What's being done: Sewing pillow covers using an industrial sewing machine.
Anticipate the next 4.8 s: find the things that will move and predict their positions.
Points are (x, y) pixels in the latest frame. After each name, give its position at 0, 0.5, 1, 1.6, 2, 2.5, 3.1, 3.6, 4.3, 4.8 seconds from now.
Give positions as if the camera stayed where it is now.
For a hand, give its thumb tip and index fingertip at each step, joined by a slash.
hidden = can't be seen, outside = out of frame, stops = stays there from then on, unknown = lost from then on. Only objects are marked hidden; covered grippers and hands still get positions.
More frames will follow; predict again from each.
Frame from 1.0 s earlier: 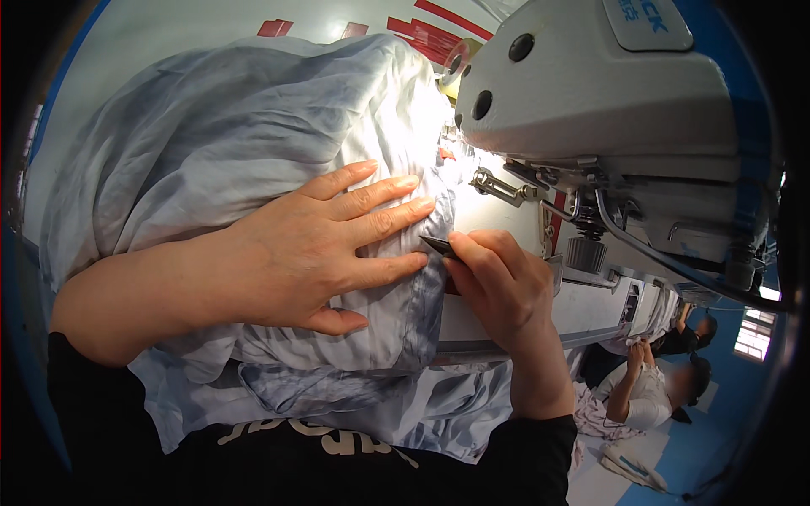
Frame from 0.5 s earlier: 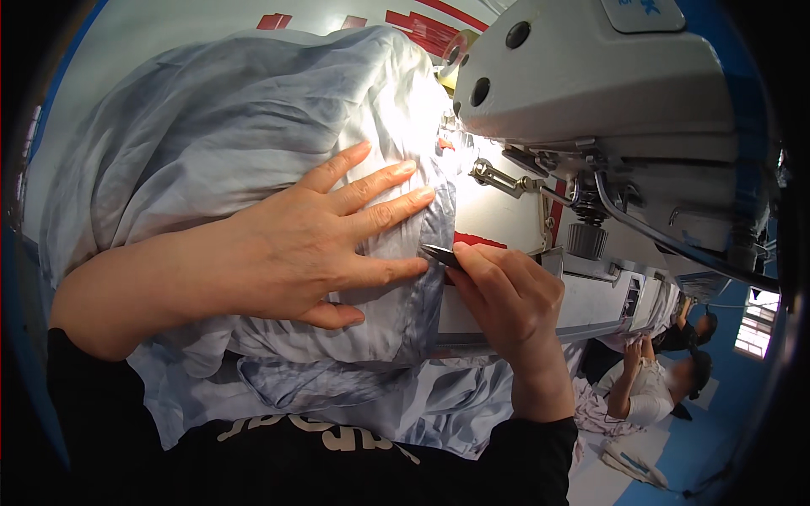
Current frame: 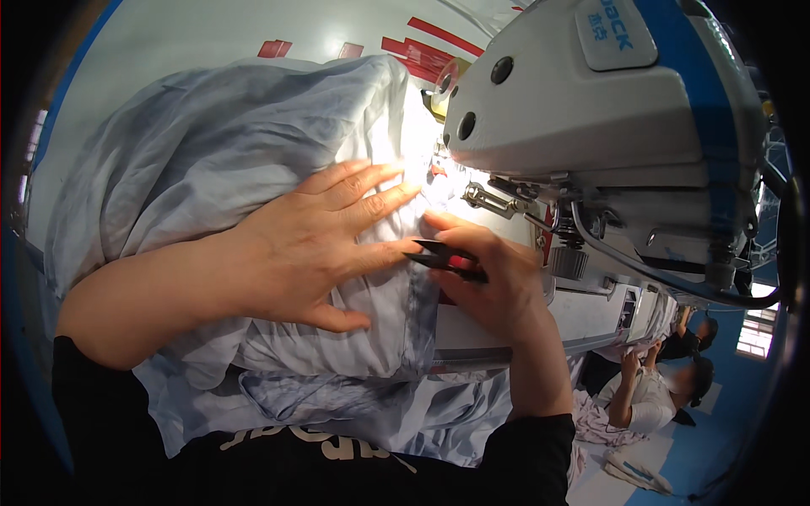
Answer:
light blue-gray satin fabric: (285, 171) (296, 234) (292, 275) (267, 237) (271, 238) (272, 238) (273, 237) (273, 237) (274, 236) (288, 272)
black thread snips: (445, 259) (425, 248) (388, 414) (455, 357) (427, 301) (422, 299) (422, 302) (425, 301) (421, 296) (464, 328)
left hand: (365, 310)/(413, 228) (375, 134)/(410, 83) (341, 170)/(394, 126) (339, 345)/(389, 315) (342, 355)/(392, 312) (334, 357)/(396, 316) unknown
right hand: (439, 263)/(449, 225) (415, 260)/(431, 205) (349, 426)/(366, 375) (439, 378)/(450, 336) (441, 312)/(443, 297) (441, 313)/(439, 299) (435, 312)/(434, 293) (438, 311)/(438, 295) (435, 309)/(434, 290) (446, 341)/(462, 312)

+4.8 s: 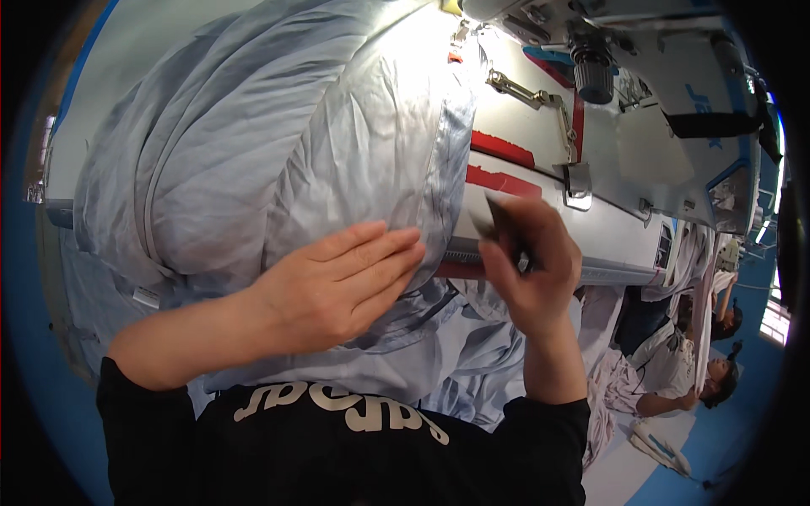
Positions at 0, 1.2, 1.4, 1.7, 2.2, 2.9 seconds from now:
light blue-gray satin fabric: (304, 171) (299, 238) (285, 229) (291, 231) (308, 233) (322, 129)
black thread snips: (504, 231) (380, 353) (385, 337) (348, 388) (402, 299) hidden
left hand: (384, 292)/(410, 265) (292, 240)/(323, 227) (305, 305)/(302, 272) (330, 302)/(322, 266) (340, 94)/(330, 55) outside
right hand: (484, 249)/(500, 212) (354, 348)/(347, 347) (365, 337)/(350, 340) (339, 388)/(327, 381) (370, 298)/(386, 273) (453, 187)/(431, 137)

